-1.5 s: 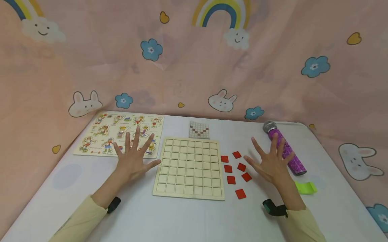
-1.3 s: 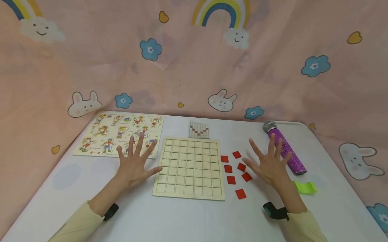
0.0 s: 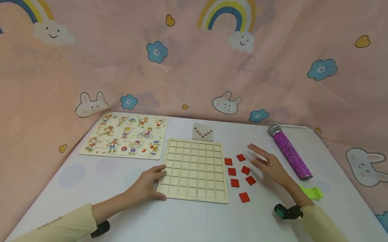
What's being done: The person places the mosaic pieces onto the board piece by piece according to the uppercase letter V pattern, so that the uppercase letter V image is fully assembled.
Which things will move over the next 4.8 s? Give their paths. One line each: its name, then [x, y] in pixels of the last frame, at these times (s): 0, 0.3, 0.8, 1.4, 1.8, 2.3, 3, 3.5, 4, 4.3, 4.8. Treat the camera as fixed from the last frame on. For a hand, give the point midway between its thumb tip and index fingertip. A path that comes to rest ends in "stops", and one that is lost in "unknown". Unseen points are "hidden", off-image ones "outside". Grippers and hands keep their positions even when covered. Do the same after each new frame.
red square mosaic tile: [241, 158] [241, 158] [241, 158] [241, 158] [240, 158] [241, 156] [239, 158] [235, 164] [227, 172] [221, 175] [209, 180]
right hand: [254, 153] [249, 155] [248, 156] [247, 155] [248, 155] [249, 154] [247, 157] [243, 162] [234, 171] [229, 174] [216, 180]

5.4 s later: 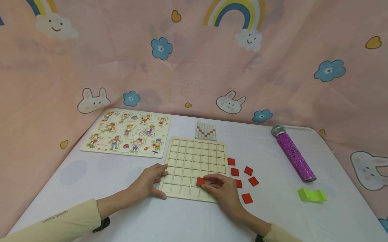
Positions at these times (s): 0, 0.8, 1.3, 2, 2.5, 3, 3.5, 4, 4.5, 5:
right hand: [208, 182] [204, 181] [205, 181] [218, 174] [242, 167] [256, 164] [260, 166] [263, 175] [261, 178] [261, 177]

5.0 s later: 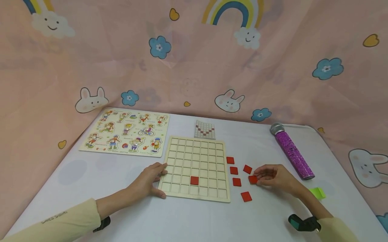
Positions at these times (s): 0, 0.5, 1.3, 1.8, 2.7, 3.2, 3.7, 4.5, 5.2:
red square mosaic tile: [253, 179] [253, 177] [232, 179] [217, 175] [197, 171] [191, 171] [189, 171] stops
left hand: [173, 180] [173, 180] [168, 187] stops
right hand: [260, 176] [260, 175] [240, 177] [225, 174] [206, 169] [199, 169] stops

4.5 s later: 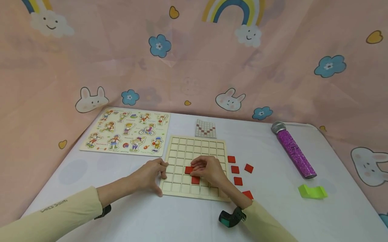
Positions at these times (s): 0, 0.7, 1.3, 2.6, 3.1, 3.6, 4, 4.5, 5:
right hand: [197, 169] [199, 168] [198, 168] [202, 168] [211, 165] [226, 162] [239, 163] [255, 166] [256, 169]

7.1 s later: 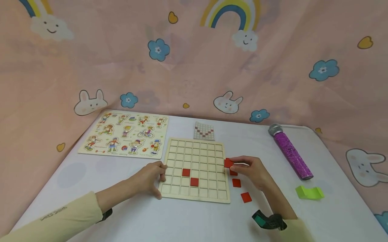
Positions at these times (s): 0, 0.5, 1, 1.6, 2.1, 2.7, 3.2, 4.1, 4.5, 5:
red square mosaic tile: [229, 163] [215, 163] [202, 163] [189, 162] [183, 163] [181, 163] stops
right hand: [235, 161] [221, 161] [210, 161] [196, 161] [189, 161] [188, 162] [188, 162] [198, 161] [221, 157] [239, 155]

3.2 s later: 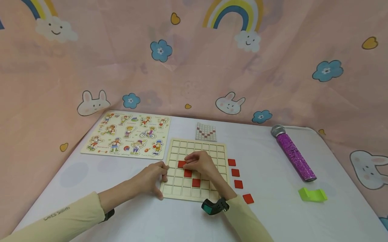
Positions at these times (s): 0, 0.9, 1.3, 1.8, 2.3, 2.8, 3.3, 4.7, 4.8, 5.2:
red square mosaic tile: [232, 162] [232, 162] [232, 162] [232, 162] [232, 162] [232, 162] [234, 161] [216, 155] [214, 155] [206, 154]
right hand: [190, 162] [200, 162] [223, 158] [241, 156] [242, 158] [240, 161] [241, 160] [223, 155] [222, 154] [214, 153]

